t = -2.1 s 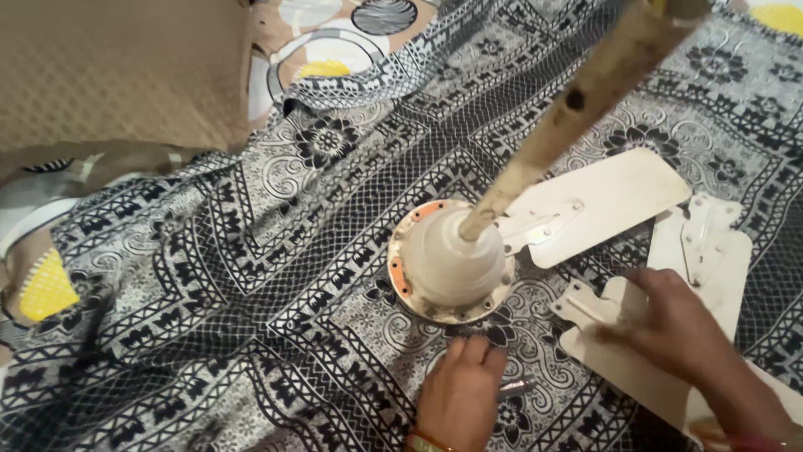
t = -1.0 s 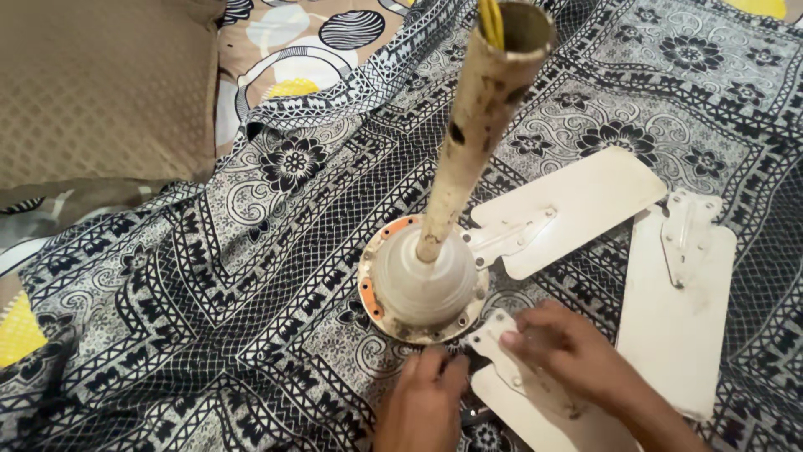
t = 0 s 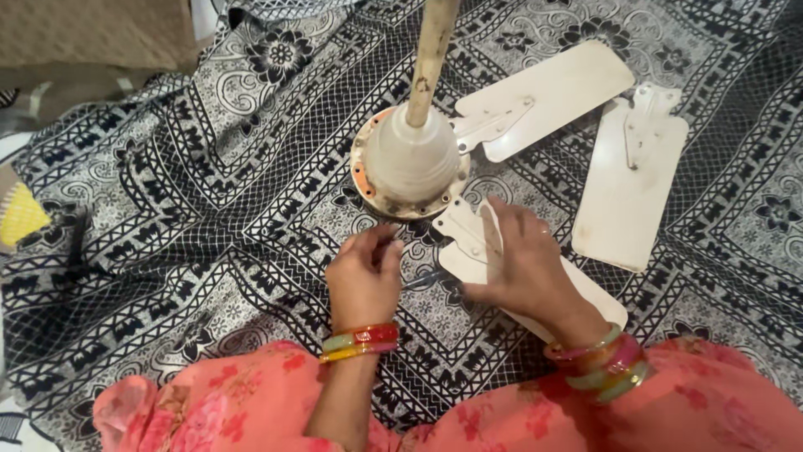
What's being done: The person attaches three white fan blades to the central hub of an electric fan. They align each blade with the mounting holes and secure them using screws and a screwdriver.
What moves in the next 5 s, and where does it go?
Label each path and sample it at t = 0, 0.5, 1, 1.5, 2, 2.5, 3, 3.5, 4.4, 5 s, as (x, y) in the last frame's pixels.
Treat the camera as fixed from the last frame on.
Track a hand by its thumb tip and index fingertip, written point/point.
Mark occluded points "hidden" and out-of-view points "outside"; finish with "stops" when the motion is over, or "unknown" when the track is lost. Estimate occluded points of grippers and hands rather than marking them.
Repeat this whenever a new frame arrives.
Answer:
white fan blade: (533, 279) (528, 279) (460, 275) (457, 288) (451, 270) (444, 257) (451, 277) (470, 303) (470, 288) (469, 281)
left hand: (397, 243)/(390, 231) (418, 224)/(410, 207) (417, 224)/(412, 212) (416, 230)/(410, 219) (410, 245)/(407, 229) (420, 234)/(417, 224) (424, 225)/(422, 218) (425, 212)/(420, 204) (423, 217)/(420, 206) (426, 212)/(425, 197)
right hand: (466, 292)/(493, 196) (461, 304)/(464, 198) (470, 261)/(454, 219) (434, 296)/(466, 217) (456, 258)/(457, 238) (446, 256)/(444, 240) (455, 259)/(455, 238) (454, 246)/(457, 228) (465, 229)/(457, 230) (464, 225)/(456, 224)

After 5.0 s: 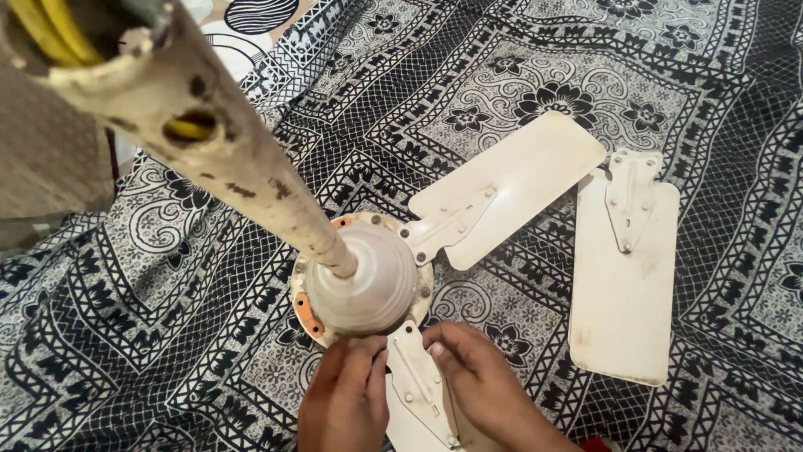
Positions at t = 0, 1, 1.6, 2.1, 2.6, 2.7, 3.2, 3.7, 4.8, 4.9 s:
white fan blade: (445, 437) (449, 437) (447, 439) (449, 436) (434, 438) (433, 440) (432, 441) (433, 440) stops
right hand: (434, 351)/(426, 349) (437, 350)/(422, 343) (436, 346)/(435, 334) (440, 351)/(434, 331) (423, 407)/(437, 329) (429, 399)/(430, 336) (427, 404)/(427, 338) (430, 405)/(427, 336) (428, 399)/(423, 338) (425, 397)/(424, 338)

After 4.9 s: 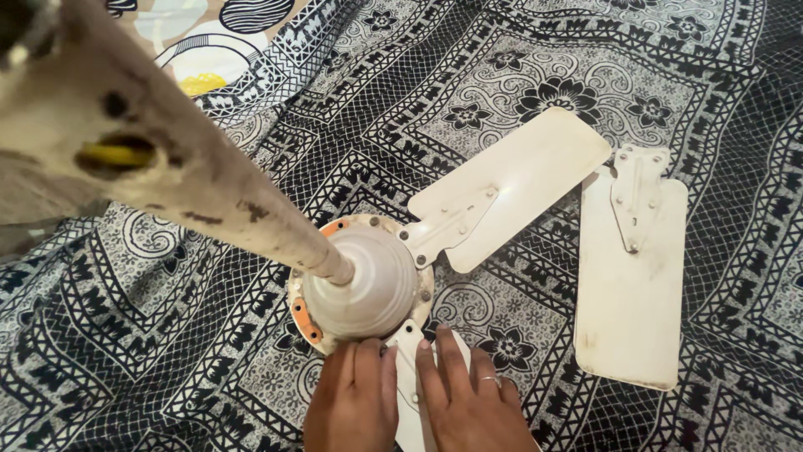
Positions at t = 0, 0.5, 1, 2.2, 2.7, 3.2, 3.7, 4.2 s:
white fan blade: (435, 439) (436, 440) (438, 440) (435, 443) outside outside outside outside
right hand: (430, 401)/(428, 340) (428, 402)/(428, 340) (434, 404)/(430, 340) (431, 402)/(427, 337) outside/(425, 342) outside/(427, 342) outside/(429, 344) outside/(433, 345)

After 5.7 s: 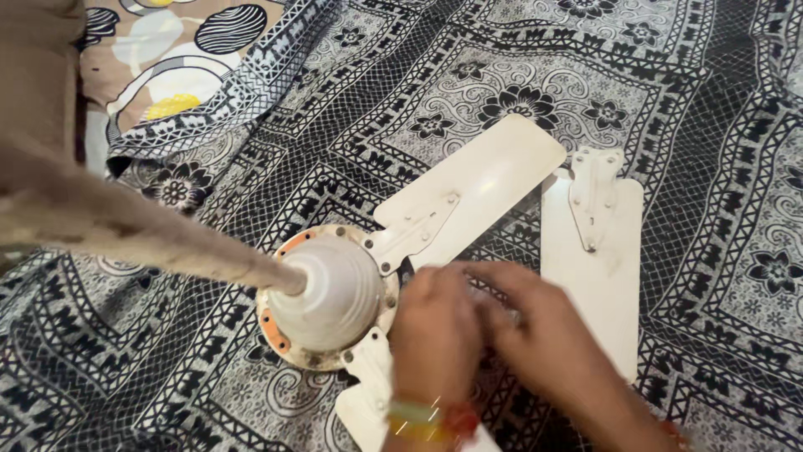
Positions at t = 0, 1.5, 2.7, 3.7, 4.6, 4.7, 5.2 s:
white fan blade: (408, 429) (424, 378) (432, 407) (428, 413) (418, 417) (416, 425) (444, 447)
left hand: (468, 293)/(464, 276) (380, 358)/(376, 352) (388, 356)/(386, 317) (385, 354)/(383, 323) (369, 363)/(376, 333) (368, 369)/(367, 342) (388, 401)/(376, 399)
right hand: (485, 308)/(472, 269) (429, 341)/(419, 322) (420, 349)/(424, 332) (418, 349)/(422, 326) (408, 344)/(408, 325) (396, 343)/(397, 324) (391, 356)/(384, 336)

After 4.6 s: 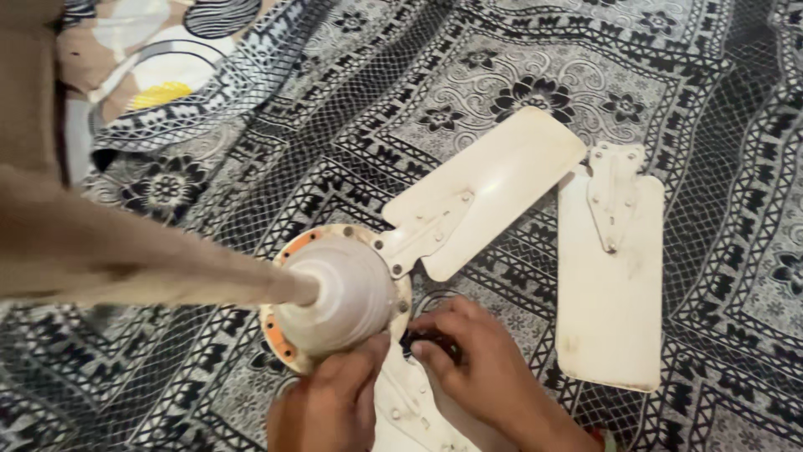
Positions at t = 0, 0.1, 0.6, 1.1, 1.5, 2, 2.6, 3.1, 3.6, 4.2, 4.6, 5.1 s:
white fan blade: (429, 429) (425, 444) outside outside outside outside outside outside outside outside outside outside
left hand: (373, 370)/(381, 338) (373, 378)/(372, 350) (391, 408)/(377, 405) (390, 402)/(390, 399) (386, 402)/(388, 398) (386, 401)/(385, 395) (385, 398)/(383, 396) (383, 402)/(383, 394) (382, 400)/(384, 394) (383, 396)/(384, 396) (383, 398)/(383, 398) (383, 403)/(386, 399)
right hand: (415, 350)/(415, 331) (404, 351)/(404, 330) (398, 365)/(390, 343) (401, 364)/(390, 344) (397, 361)/(405, 340) (402, 366)/(395, 346) (397, 360)/(405, 347) (398, 361)/(398, 344) stops

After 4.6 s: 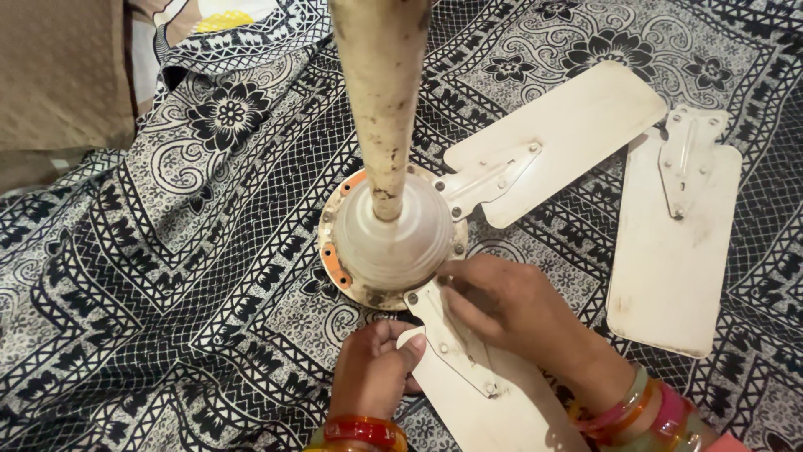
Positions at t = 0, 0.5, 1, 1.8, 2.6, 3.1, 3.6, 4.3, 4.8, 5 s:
screwdriver with metal cap: hidden hidden hidden (356, 326) (393, 315) hidden hidden hidden (412, 303) (409, 307)
left hand: (422, 333)/(420, 336) (423, 336)/(423, 336) (377, 383)/(373, 377) (392, 317)/(387, 300) (403, 310)/(398, 296) (416, 295)/(386, 269) (423, 311)/(427, 269) (442, 305)/(416, 278) (428, 309)/(403, 283) (440, 311)/(397, 293)
right hand: (448, 295)/(445, 277) (448, 297)/(443, 278) (443, 301)/(440, 284) (462, 292)/(449, 277) (414, 313)/(409, 274) (408, 310)/(410, 293) (416, 321)/(410, 291) (424, 314)/(410, 289) (424, 311)/(409, 277) (417, 314)/(405, 281)

